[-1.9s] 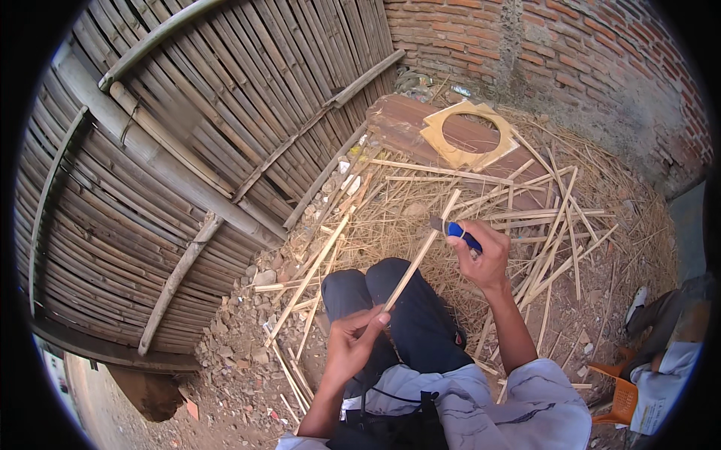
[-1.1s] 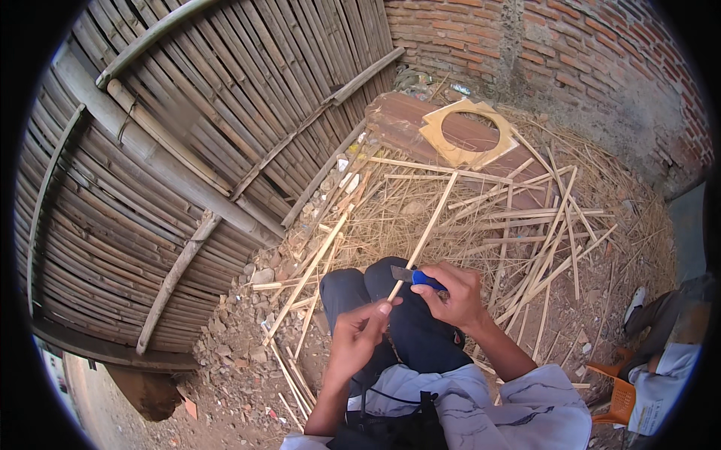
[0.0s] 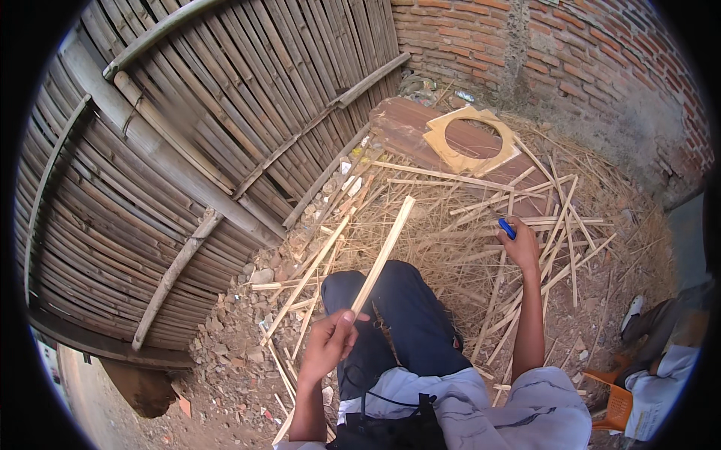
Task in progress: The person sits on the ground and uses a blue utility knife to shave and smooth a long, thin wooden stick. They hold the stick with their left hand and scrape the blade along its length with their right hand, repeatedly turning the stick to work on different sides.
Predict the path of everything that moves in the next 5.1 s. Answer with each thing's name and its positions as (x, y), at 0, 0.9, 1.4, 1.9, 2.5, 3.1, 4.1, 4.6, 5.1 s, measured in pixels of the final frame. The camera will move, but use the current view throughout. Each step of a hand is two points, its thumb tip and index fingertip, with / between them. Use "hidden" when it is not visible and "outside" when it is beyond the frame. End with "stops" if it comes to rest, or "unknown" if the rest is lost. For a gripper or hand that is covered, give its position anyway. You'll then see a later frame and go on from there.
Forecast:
long thin wooden stick: (365, 292) (406, 303) (407, 296) (421, 283) (408, 287) (403, 282) (403, 288) stops
blue utility knife: (507, 228) (474, 254) (466, 259) (473, 263) (441, 283) (439, 268) (449, 253) (428, 280) (449, 249)
left hand: (350, 314)/(367, 319) (387, 307)/(406, 308) (401, 289)/(421, 298) (414, 293)/(420, 285) (410, 296)/(406, 282) (402, 296)/(397, 285) (404, 304)/(397, 292) (401, 300)/(402, 290) (398, 306)/(395, 294)
right hand: (499, 228)/(508, 222) (449, 254)/(436, 243) (435, 263)/(424, 254) (437, 268)/(431, 250) (430, 290)/(438, 273) (433, 269)/(442, 255) (440, 259)/(450, 245) (421, 285)/(430, 271) (444, 249)/(450, 237)

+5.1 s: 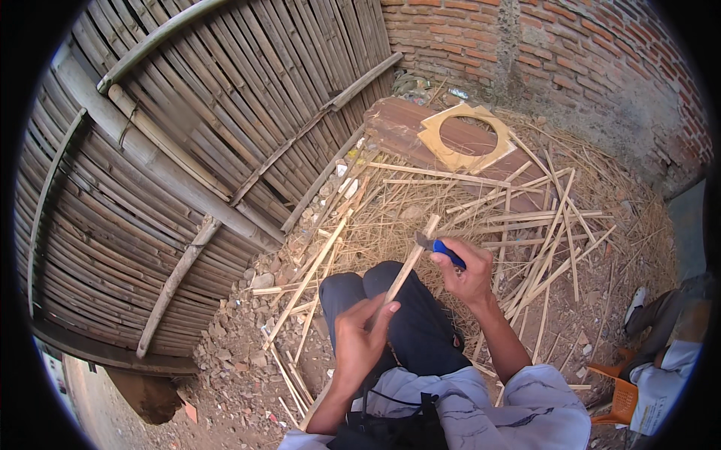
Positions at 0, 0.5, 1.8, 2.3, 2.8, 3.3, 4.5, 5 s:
long thin wooden stick: (393, 291) (395, 288) (172, 285) (316, 223) (402, 237) (357, 231) (415, 277) (427, 248)
blue utility knife: (442, 249) (424, 274) (519, 230) (485, 237) (524, 237) (438, 241) (471, 247) (475, 250)
left hand: (392, 307)/(389, 295) (390, 299)/(397, 297) (150, 259)/(169, 259) (150, 290)/(188, 296) (311, 267)/(313, 222) (366, 230)/(371, 211) (384, 310)/(374, 275) (377, 317)/(381, 323)
right hand: (436, 249)/(442, 236) (416, 280)/(424, 267) (511, 234)/(519, 226) (467, 234)/(460, 218) (515, 219)/(502, 226) (423, 233)/(405, 233) (447, 237)/(433, 252) (476, 245)/(457, 246)

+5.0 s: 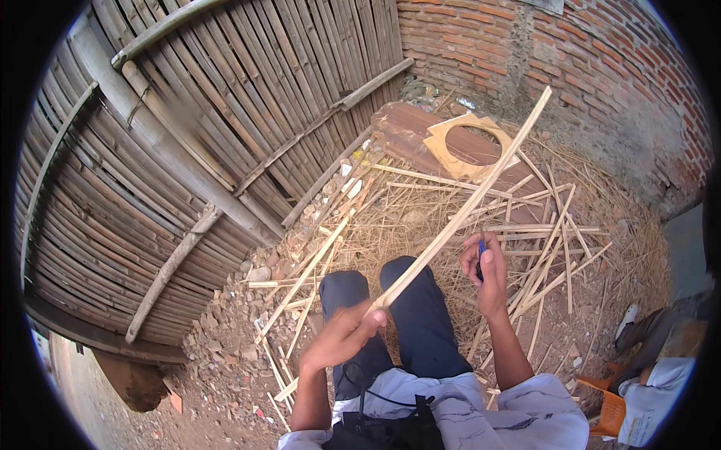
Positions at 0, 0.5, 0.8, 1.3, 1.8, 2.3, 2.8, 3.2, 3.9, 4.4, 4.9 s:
long thin wooden stick: (434, 249) (458, 235) (455, 235) (454, 236) (425, 237) (439, 229) (431, 236) (399, 239) (429, 224) (452, 230) (449, 231)
blue utility knife: (481, 252) (428, 301) (422, 301) (423, 298) (472, 250) (416, 294) (444, 255) (504, 238) (467, 264) (429, 289) (428, 283)
left hand: (381, 313)/(383, 320) (402, 311)/(395, 311) (406, 310)/(393, 310) (401, 308)/(386, 315) (383, 314)/(369, 317) (399, 307)/(386, 305) (386, 310)/(373, 313) (358, 288)/(362, 318) (377, 283)/(380, 318) (402, 304)/(395, 306) (400, 300)/(390, 309)
right hand: (482, 247)/(463, 248) (415, 313)/(424, 292) (411, 313)/(421, 291) (414, 305)/(426, 286) (462, 252)/(468, 242) (407, 301)/(417, 284) (445, 250)/(451, 239) (499, 237)/(506, 237) (467, 262)/(454, 260) (414, 299)/(426, 284) (418, 289)/(431, 275)

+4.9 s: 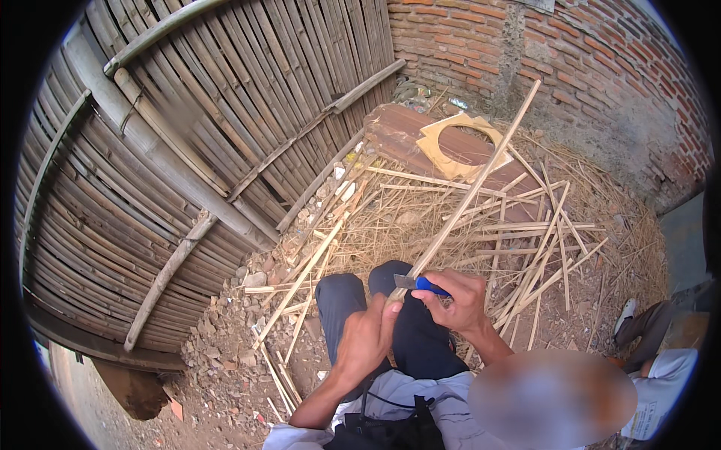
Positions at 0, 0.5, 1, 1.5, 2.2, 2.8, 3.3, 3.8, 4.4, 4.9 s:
long thin wooden stick: (444, 233) (406, 234) (422, 231) (415, 249) (412, 238) (368, 255) (336, 239) (348, 214) (418, 214) (429, 217)
blue utility knife: (424, 285) (455, 259) (408, 289) (506, 206) (400, 287) (497, 184) (467, 256) (457, 255) (412, 278) (414, 273)
left hand: (396, 303)/(386, 312) (372, 301)/(370, 313) (393, 304)/(378, 313) (373, 321)/(367, 334) (379, 304)/(377, 317) (337, 313)/(339, 327) (330, 276)/(314, 259) (337, 273)/(348, 280) (377, 291)/(385, 309) (385, 296)/(381, 303)
right hand: (413, 291)/(426, 277) (450, 260)/(455, 252) (398, 300)/(408, 284) (494, 210)/(492, 210) (392, 295)/(400, 282) (490, 177)/(491, 180) (458, 257)/(467, 250) (453, 257)/(455, 254) (403, 287)/(413, 272) (401, 285)/(412, 268)

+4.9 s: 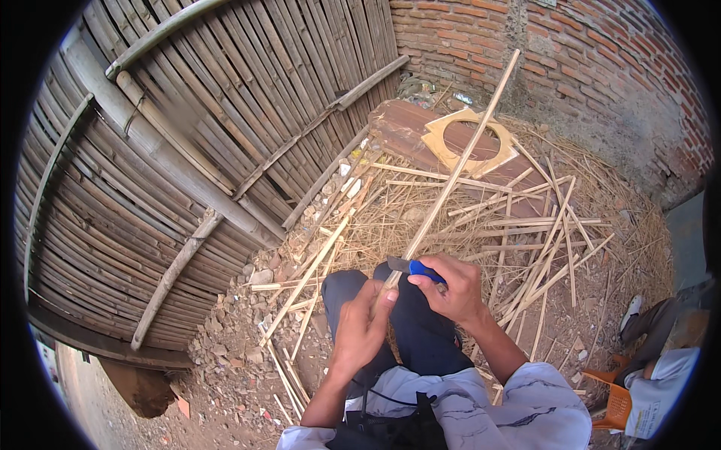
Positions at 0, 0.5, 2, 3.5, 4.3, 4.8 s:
long thin wooden stick: (434, 213) (442, 216) (430, 223) (436, 216) (437, 224) (413, 228)
left hand: (389, 292)/(386, 299) (393, 298)/(392, 307) (377, 299)/(385, 322) (392, 298)/(404, 298) (395, 310)/(394, 291) (382, 313)/(379, 303)
right hand: (406, 281)/(417, 264) (412, 285)/(424, 268) (405, 286)/(417, 274) (414, 289)/(424, 275) (421, 278)/(431, 263) (419, 280)/(429, 268)

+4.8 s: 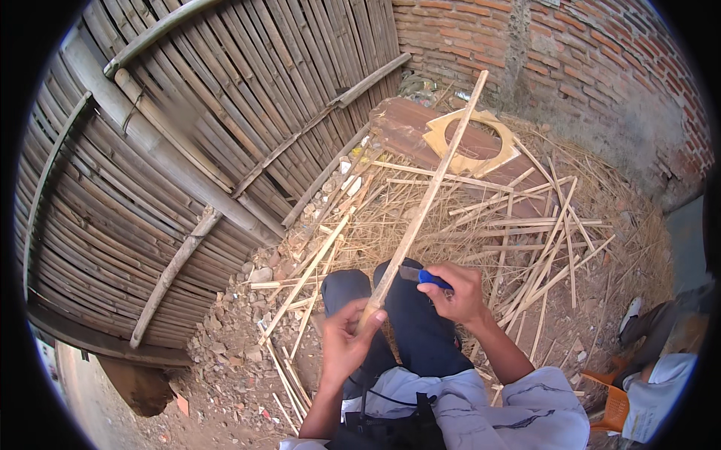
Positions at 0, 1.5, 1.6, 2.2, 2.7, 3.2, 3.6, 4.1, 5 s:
long thin wooden stick: (413, 228) (416, 223) (415, 226) (410, 253) (390, 232) (427, 227) (436, 231) (440, 229) (435, 213)
blue utility knife: (427, 278) (400, 290) (401, 290) (493, 186) (450, 266) (453, 263) (448, 264) (444, 270) (418, 290)
left hand: (381, 314)/(378, 304) (380, 317)/(377, 301) (380, 318)/(376, 302) (364, 332)/(361, 319) (351, 306)/(375, 308) (379, 301)/(399, 299) (389, 305)/(394, 277) (393, 301)/(402, 283) (396, 299)/(404, 296)
right hand: (420, 281)/(430, 269) (392, 299)/(401, 284) (393, 299)/(402, 283) (481, 193)/(483, 192) (441, 263)/(438, 257) (436, 269)/(422, 259) (422, 265)/(411, 258) (417, 273)/(408, 266) (410, 300)/(416, 274)

